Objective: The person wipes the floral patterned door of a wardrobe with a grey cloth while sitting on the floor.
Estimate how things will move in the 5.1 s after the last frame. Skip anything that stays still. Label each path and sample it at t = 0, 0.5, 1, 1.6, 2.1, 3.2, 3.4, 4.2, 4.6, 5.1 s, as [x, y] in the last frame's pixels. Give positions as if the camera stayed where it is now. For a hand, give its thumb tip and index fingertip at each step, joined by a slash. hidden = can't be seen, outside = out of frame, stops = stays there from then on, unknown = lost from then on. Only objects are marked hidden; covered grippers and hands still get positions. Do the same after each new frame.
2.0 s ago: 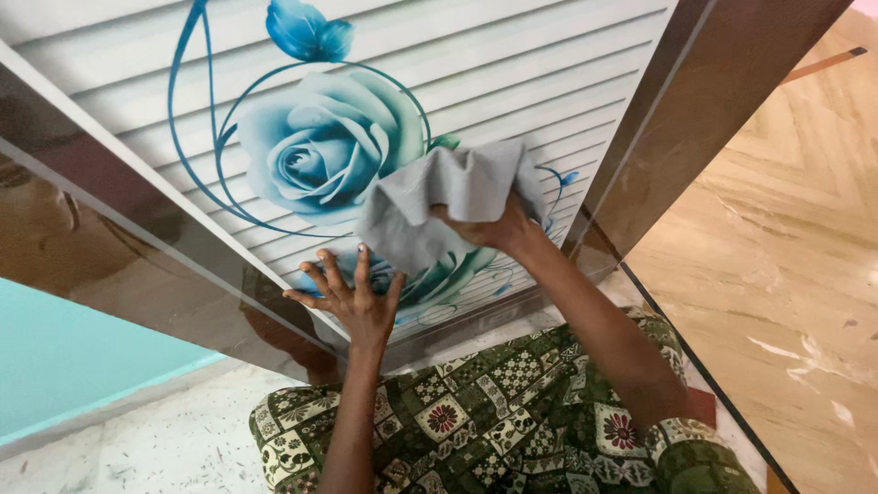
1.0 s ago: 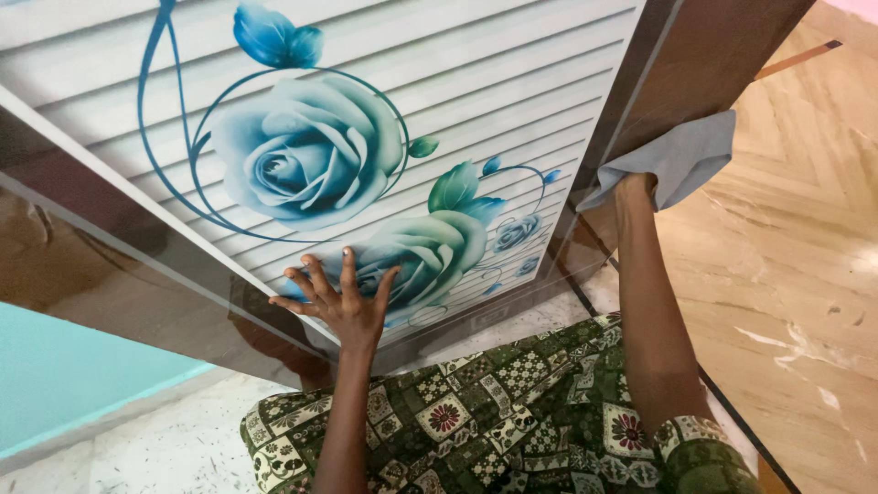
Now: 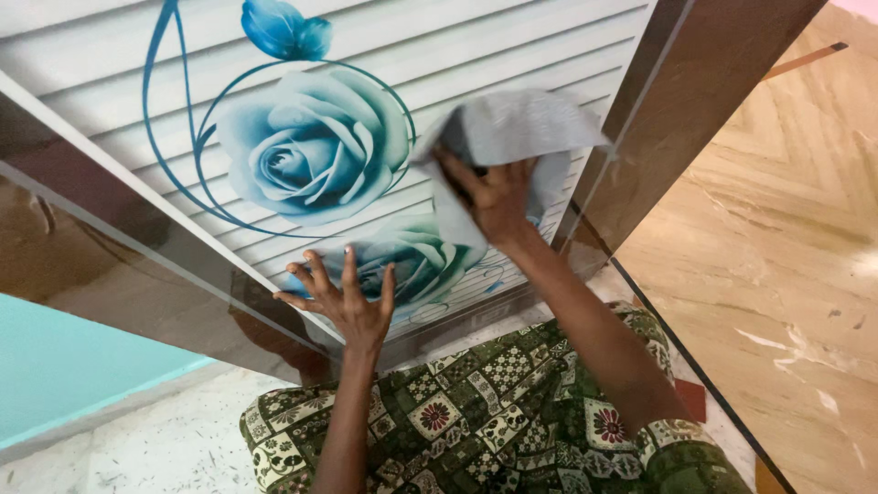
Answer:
grey cloth: [510, 148] [412, 197] [421, 166] [579, 55] [349, 69] [245, 173] [351, 126] [580, 88] [655, 104] [506, 143]
left hand: [395, 266]/[355, 251] [463, 264]/[433, 229] [463, 196]/[432, 146] [556, 112]/[607, 57] [310, 80]/[359, 23] [304, 202]/[264, 144] [385, 165]/[385, 114] [452, 241]/[467, 206] [371, 241]/[354, 220] [361, 269]/[331, 244]
right hand: [444, 175]/[441, 145] [412, 205]/[381, 184] [618, 84]/[648, 35] [655, 90]/[709, 55] [653, 94]/[703, 57] [656, 86]/[695, 54] [635, 119]/[622, 98] [549, 80]/[587, 28] [633, 77]/[692, 36] [439, 172]/[464, 119]

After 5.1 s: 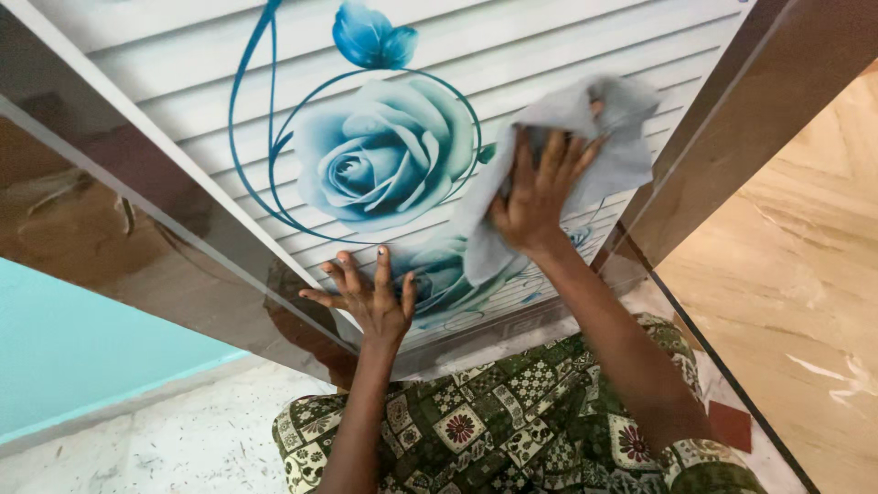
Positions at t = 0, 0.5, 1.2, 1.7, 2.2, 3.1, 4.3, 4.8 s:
grey cloth: [565, 154] [507, 185] [745, 121] [754, 149] [728, 119] [769, 75] [635, 64] [372, 115]
right hand: [494, 181]/[524, 129] [479, 212]/[459, 189] [696, 113]/[738, 73] [734, 116]/[776, 88] [686, 117]/[730, 81] [719, 52]/[757, 7] [568, 50]/outside [318, 147]/[278, 90]

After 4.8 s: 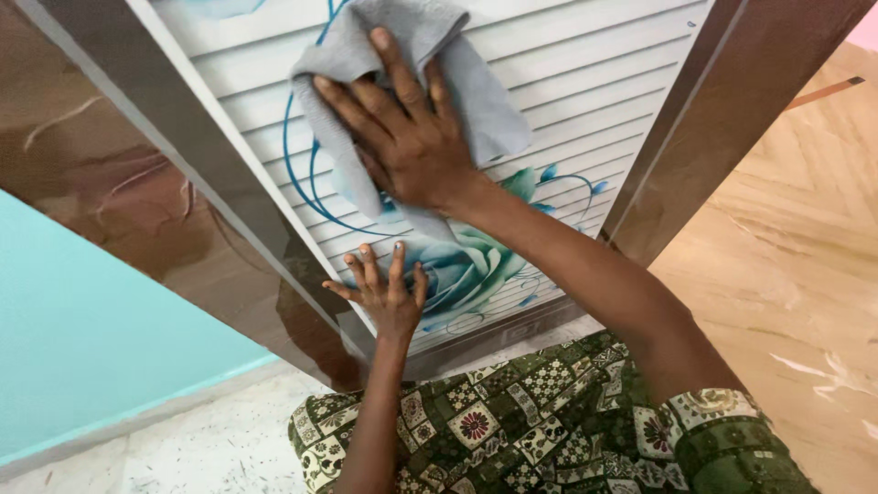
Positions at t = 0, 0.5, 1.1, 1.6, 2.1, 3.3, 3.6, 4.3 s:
grey cloth: [405, 107] [135, 190] [240, 143] [573, 76] [711, 77] [741, 92] [675, 90] [492, 148]
right hand: [354, 136]/[329, 84] [151, 212]/[70, 204] [252, 170]/[191, 162] [544, 82]/[539, 23] [757, 31]/outside [725, 74]/[767, 46] [642, 80]/[683, 45] [452, 177]/[440, 150]

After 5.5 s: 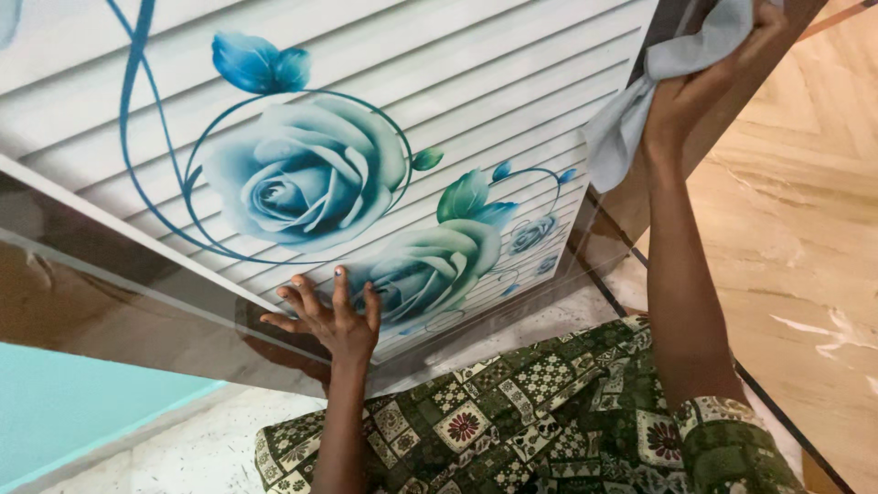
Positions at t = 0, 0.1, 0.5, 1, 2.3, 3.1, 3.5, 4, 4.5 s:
grey cloth: [665, 75] [682, 77] [730, 81] [695, 96] [451, 162] [549, 147] [666, 108] [736, 81] [673, 115]
right hand: [693, 41]/[736, 14] [725, 35]/[767, 13] [769, 46]/[808, 33] [714, 75]/[746, 62] [420, 160]/[419, 122] [523, 137]/[513, 128] [667, 82]/[676, 58] [765, 48]/[789, 36] [677, 103]/[735, 83]

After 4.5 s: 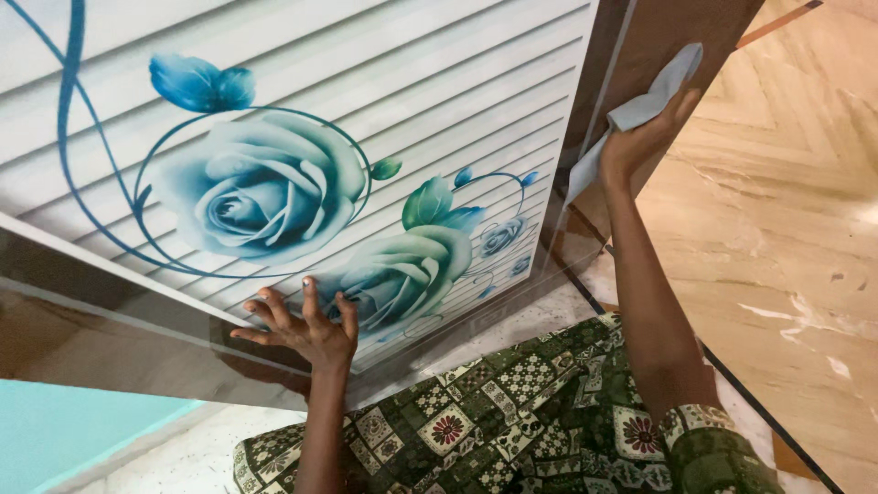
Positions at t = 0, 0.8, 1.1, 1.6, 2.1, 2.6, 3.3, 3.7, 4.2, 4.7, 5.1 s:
grey cloth: [638, 113] [465, 185] [379, 250] [378, 268] [548, 133] [663, 110] [673, 118] [603, 78] [376, 203] [419, 176] [438, 118]
left hand: [335, 294]/[309, 279] [332, 293]/[307, 278] [335, 295]/[307, 279] [337, 294]/[303, 285] [335, 294]/[305, 283] [337, 295]/[305, 283] [336, 294]/[306, 282] [337, 293]/[307, 281] [468, 303]/[441, 274] [456, 206]/[431, 153] [458, 127]/[473, 67]
right hand: [640, 102]/[693, 80] [469, 191]/[449, 166] [368, 253]/[346, 234] [357, 265]/[322, 260] [544, 106]/[548, 68] [676, 96]/[704, 64] [675, 83]/[706, 82] [560, 86]/[606, 35] [406, 178]/[363, 139] [573, 70]/[573, 31] [599, 88]/[621, 32]

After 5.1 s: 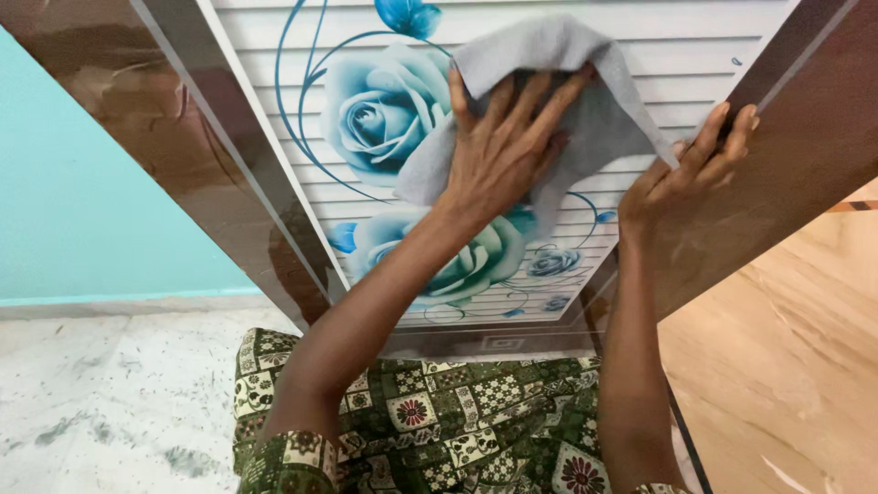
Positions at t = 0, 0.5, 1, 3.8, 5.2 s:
grey cloth: [542, 117] [404, 75] [229, 66] [486, 60] [304, 48]
left hand: [554, 132]/[588, 85] [426, 50]/outside [206, 31]/outside [549, 33]/outside outside
right hand: [689, 150]/[727, 110] [685, 150]/[723, 108] [688, 148]/[725, 104] [681, 152]/[694, 119] [237, 57]/outside

